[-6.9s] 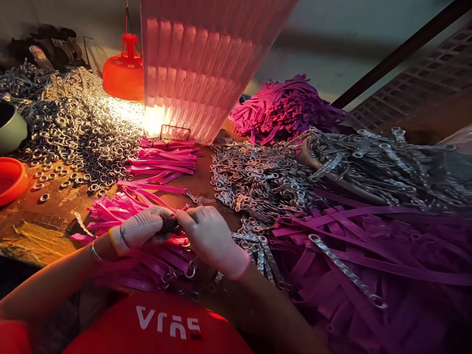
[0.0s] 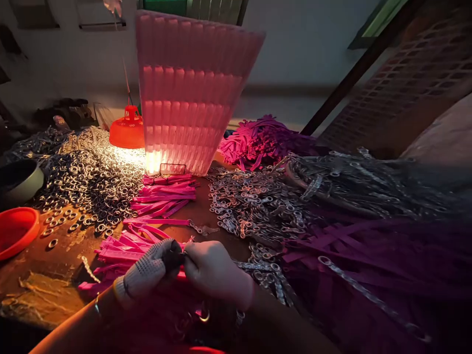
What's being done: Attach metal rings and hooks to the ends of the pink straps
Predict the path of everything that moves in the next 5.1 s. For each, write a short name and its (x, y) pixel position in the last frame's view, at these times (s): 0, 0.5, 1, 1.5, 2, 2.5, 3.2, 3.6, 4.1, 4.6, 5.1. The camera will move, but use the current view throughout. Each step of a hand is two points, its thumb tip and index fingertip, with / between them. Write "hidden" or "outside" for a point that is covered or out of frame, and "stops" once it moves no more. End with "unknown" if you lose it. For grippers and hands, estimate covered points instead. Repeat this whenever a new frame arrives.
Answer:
handful of metal rings: hidden hidden hidden hidden hidden hidden (170, 263) (171, 275) hidden hidden hidden
flat metal hook link: (184, 255) (219, 221) (215, 222) (225, 247) (222, 250) hidden hidden hidden hidden hidden hidden
pink strap: hidden (167, 198) (170, 210) (167, 232) (176, 239) (171, 239) hidden hidden hidden hidden hidden
flat metal hook link: hidden hidden hidden hidden hidden hidden (216, 210) (185, 251) (187, 256) (196, 250) (204, 245)
left hand: (178, 262)/(177, 260) (200, 201)/(197, 203) (201, 201)/(199, 203) (182, 257)/(185, 261) (180, 265)/(180, 273) unknown
right hand: (188, 256)/(191, 264) (211, 224)/(205, 232) (212, 224)/(206, 219) (192, 249)/(187, 245) (186, 265)/(189, 262) (197, 240)/(205, 238) (218, 212)/(214, 209) (190, 257)/(181, 243) (190, 260)/(183, 249) (188, 266)/(193, 270) (197, 248)/(198, 257)

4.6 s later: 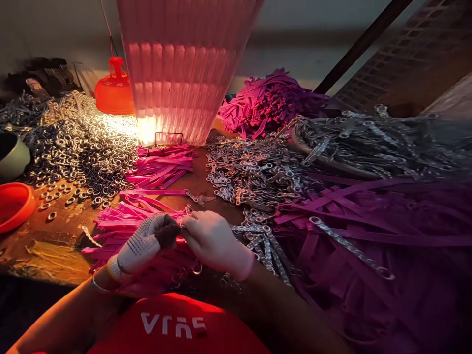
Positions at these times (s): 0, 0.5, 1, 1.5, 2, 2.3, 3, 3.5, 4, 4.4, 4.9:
handful of metal rings: hidden hidden hidden hidden hidden hidden hidden (156, 227) (154, 253) hidden hidden
flat metal hook link: (189, 215) (197, 210) (213, 208) (213, 214) (209, 219) (209, 217) hidden hidden hidden hidden hidden
pink strap: hidden hidden (169, 162) (168, 202) (171, 209) (163, 208) (164, 214) hidden hidden hidden hidden
flat metal hook link: hidden hidden hidden hidden hidden hidden (215, 180) (213, 180) (166, 216) (177, 222) (177, 226)
left hand: (179, 231)/(175, 236) (186, 191)/(189, 195) unknown
right hand: (182, 230)/(186, 233) (190, 213)/(192, 222) (191, 215)/(184, 209) (183, 217)/(178, 213) (180, 227)/(175, 220) (179, 237)/(182, 230) (216, 186)/(216, 187) (217, 183)/(212, 181) (173, 222)/(168, 214) (178, 223)/(182, 227) (175, 230)/(174, 228)

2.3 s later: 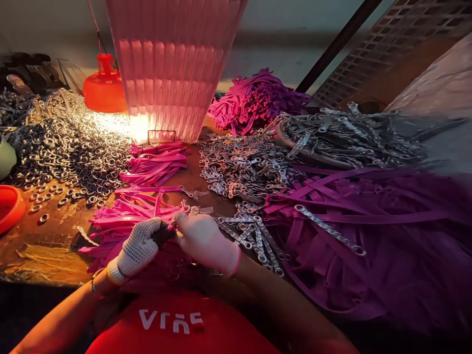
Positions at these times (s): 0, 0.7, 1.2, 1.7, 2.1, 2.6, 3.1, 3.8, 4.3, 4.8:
handful of metal rings: hidden hidden (154, 222) (154, 247) hidden hidden hidden hidden hidden hidden
flat metal hook link: hidden (208, 175) (207, 175) (164, 210) (175, 215) (174, 220) (201, 211) hidden hidden hidden
pink strap: hidden hidden hidden hidden hidden (163, 164) (184, 191) (162, 229) (153, 283) (155, 283)
right hand: (177, 232)/(180, 224) (210, 181)/(210, 182) (210, 179)/(206, 176) (171, 216)/(165, 209) (176, 217)/(180, 220) (173, 224)/(171, 222) (196, 203)/(188, 209) (157, 254)/(156, 265) (168, 231)/(157, 225) (178, 230)/(171, 223)

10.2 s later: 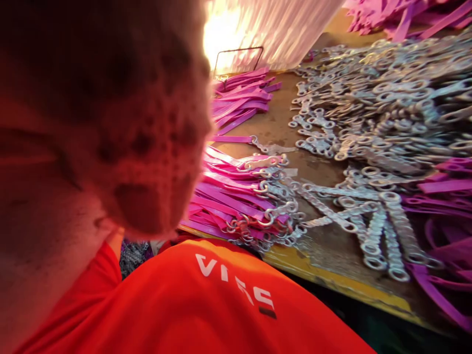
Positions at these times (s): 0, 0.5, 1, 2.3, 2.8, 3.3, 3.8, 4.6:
flat metal hook link: hidden hidden hidden (244, 149) (251, 151) (274, 131) (272, 80) hidden
pink strap: hidden hidden hidden hidden hidden hidden (241, 99) (205, 127)
metal ring: hidden hidden hidden (233, 144) (246, 120) (258, 98) (268, 80) (219, 161)

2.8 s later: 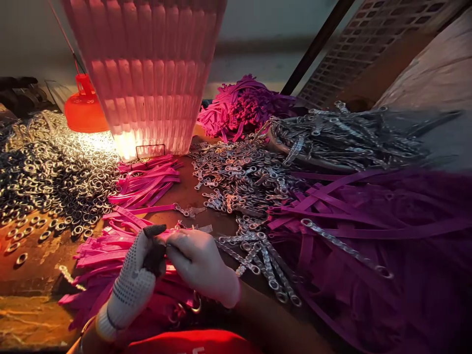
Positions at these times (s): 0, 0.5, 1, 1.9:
flat metal hook link: (165, 246) (180, 221) (175, 175) hidden
pink strap: hidden hidden (159, 188) (127, 224)
metal ring: (160, 213) (168, 191) (173, 175) (142, 261)
left hand: (165, 243)/(162, 228) (171, 233)/(178, 205) unknown
right hand: (168, 245)/(172, 259) (179, 223)/(183, 231) (173, 174)/(173, 180) (147, 261)/(153, 268)

